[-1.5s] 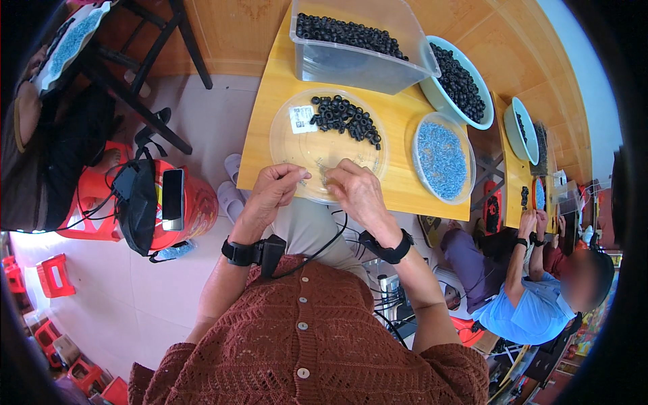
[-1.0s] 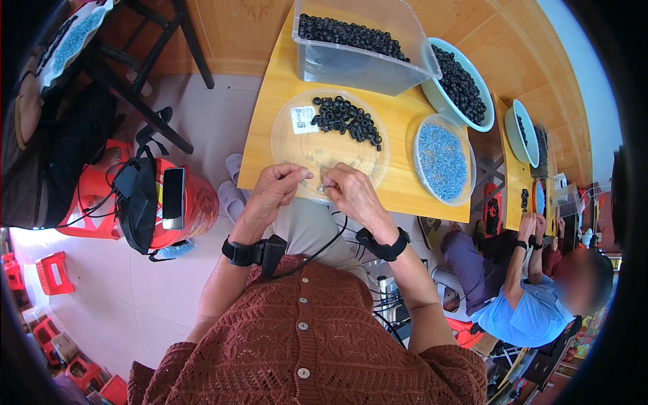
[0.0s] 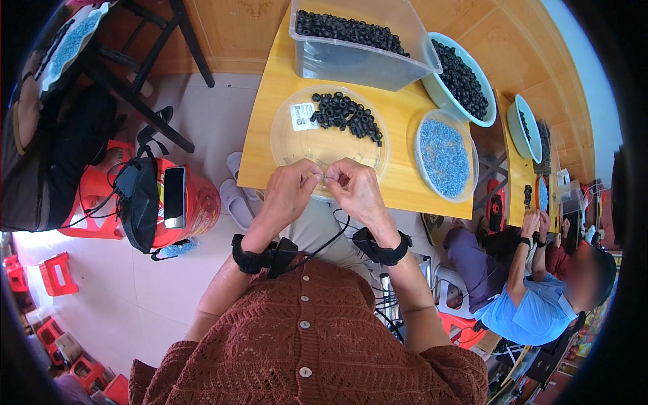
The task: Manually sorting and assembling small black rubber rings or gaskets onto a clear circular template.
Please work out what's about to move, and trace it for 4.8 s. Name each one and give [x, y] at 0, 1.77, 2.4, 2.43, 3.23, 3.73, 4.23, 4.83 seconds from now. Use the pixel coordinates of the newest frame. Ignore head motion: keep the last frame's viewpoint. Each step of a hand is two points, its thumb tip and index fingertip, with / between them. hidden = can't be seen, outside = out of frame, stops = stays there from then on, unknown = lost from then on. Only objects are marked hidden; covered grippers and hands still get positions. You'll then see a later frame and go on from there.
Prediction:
small metal spring: [323, 176] [319, 163] [326, 166] [326, 166] hidden hidden hidden hidden
left hand: [317, 177]/[317, 172] [313, 160]/[316, 166] [264, 164]/[281, 162] [264, 164]/[280, 163] [270, 173]/[283, 169] stops
right hand: [333, 182]/[334, 179] [322, 169]/[323, 159] [338, 175]/[336, 171] [337, 176]/[336, 171] [322, 183]/[311, 177] [323, 177]/[318, 175] [307, 175]/[303, 168] [307, 169]/[301, 161]

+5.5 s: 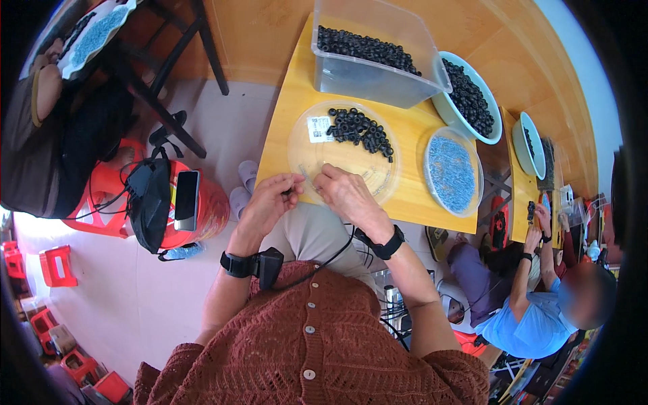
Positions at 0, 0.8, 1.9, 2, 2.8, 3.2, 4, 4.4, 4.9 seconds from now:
right hand: [327, 189]/[322, 183] [326, 191]/[316, 186] [329, 198]/[325, 194] [328, 198]/[325, 194] [347, 170]/[339, 160] [383, 191]/[378, 186] [362, 193]/[364, 194] [392, 177]/[390, 174] [370, 194]/[379, 190]

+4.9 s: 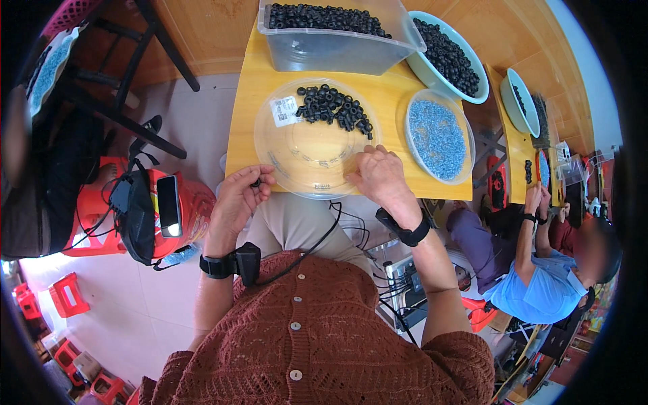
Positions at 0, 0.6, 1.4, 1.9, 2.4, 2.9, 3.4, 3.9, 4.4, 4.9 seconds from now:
black round cap: [255, 183] hidden hidden [285, 179] [274, 187] stops
small metal spring: hidden [338, 161] [322, 171] [344, 157] hidden hidden hidden hidden hidden hidden
left hand: [256, 171]/[270, 168] [275, 169]/[287, 168] [315, 172]/[320, 176] [295, 164]/[306, 168] [280, 170]/[293, 175] stops
right hand: [352, 173]/[362, 168] [345, 170]/[345, 169] [330, 178]/[329, 167] [355, 160]/[356, 153] [325, 181]/[324, 173] [343, 180]/[345, 180] [339, 182]/[352, 177] [347, 182]/[348, 176] [348, 169]/[343, 166] [372, 173]/[364, 168]

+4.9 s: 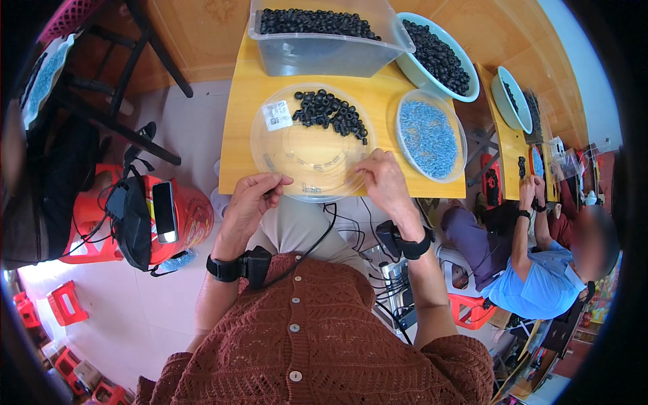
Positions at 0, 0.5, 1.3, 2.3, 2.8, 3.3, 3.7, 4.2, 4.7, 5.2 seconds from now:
black round cap: [269, 192] [268, 191] [267, 188] [267, 188] [267, 188] [268, 188] [268, 188] [269, 183] [287, 174] [294, 169]
small metal spring: hidden hidden hidden hidden hidden hidden [368, 135] [351, 154] [314, 169] [305, 167]
left hand: [276, 177]/[288, 181] [276, 174]/[287, 179] [277, 172]/[288, 176] [274, 172]/[286, 177] [274, 172]/[285, 176] [274, 172]/[285, 176] [274, 172]/[285, 177] [268, 173]/[283, 168] [285, 173]/[298, 166] [286, 169]/[296, 158]
right hand: [367, 175]/[359, 170] [352, 181]/[358, 176] [349, 178]/[355, 174] [343, 178]/[344, 173] [361, 159]/[354, 150] [354, 153]/[351, 147] [374, 139]/[374, 132] [353, 158]/[354, 154] [323, 170]/[315, 166] [317, 169]/[308, 162]

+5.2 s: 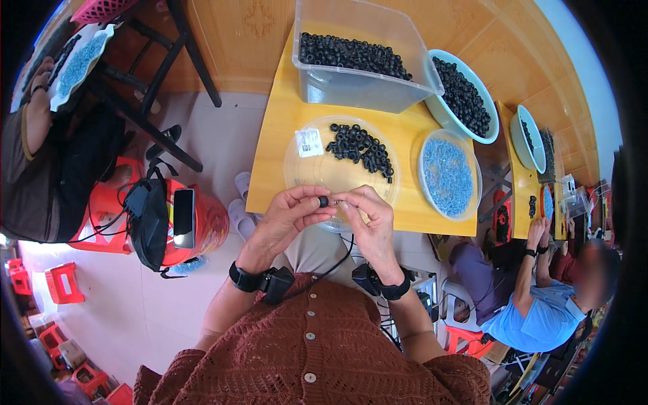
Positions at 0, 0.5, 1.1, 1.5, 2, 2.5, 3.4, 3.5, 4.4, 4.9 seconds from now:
black round cap: [323, 201] [333, 208] [336, 209] [322, 203] [317, 204] [323, 206] [324, 204] [324, 204] [329, 200] [330, 202]
small black insert: hidden hidden hidden [389, 179] [388, 177] [377, 175] [329, 202] [329, 202] hidden hidden
left hand: [316, 201]/[325, 190] [329, 212]/[326, 192] [329, 215]/[333, 201] [318, 207]/[321, 195] [313, 208]/[316, 197] [319, 209]/[323, 198] [317, 208]/[322, 195] [318, 208]/[322, 195] [327, 204]/[327, 198] [324, 204]/[325, 199]
right hand: [345, 204]/[338, 197] [347, 213]/[342, 204] [348, 219]/[348, 210] [397, 192]/[397, 185] [389, 184]/[392, 178] [379, 181]/[379, 173] [340, 203]/[332, 194] [340, 203]/[332, 194] [343, 200]/[337, 198] [341, 206]/[335, 197]

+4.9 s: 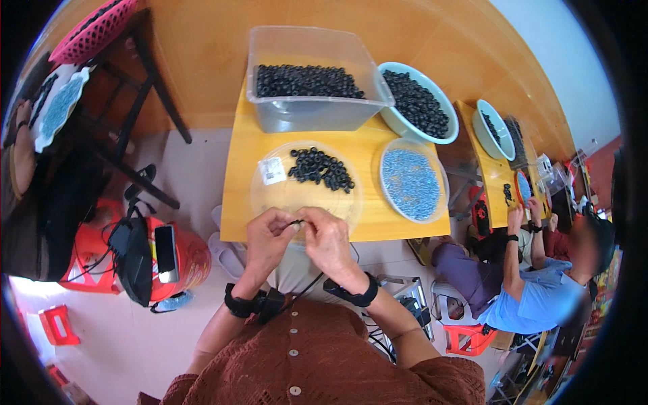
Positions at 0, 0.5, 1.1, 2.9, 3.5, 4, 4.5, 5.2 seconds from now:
black round cap: [298, 223] [299, 219] [305, 241] [326, 219] hidden hidden hidden hidden
left hand: [293, 225]/[293, 221] [294, 224]/[293, 217] [297, 239]/[295, 217] [289, 218]/[301, 226] [280, 229]/[290, 232] [285, 224]/[295, 227] stops
right hand: [308, 225]/[302, 217] [308, 223]/[304, 212] [313, 237]/[298, 230] [327, 228]/[329, 211] [436, 103]/[443, 94] [360, 194]/[356, 188] [340, 190]/[339, 179] [340, 176]/[332, 168]

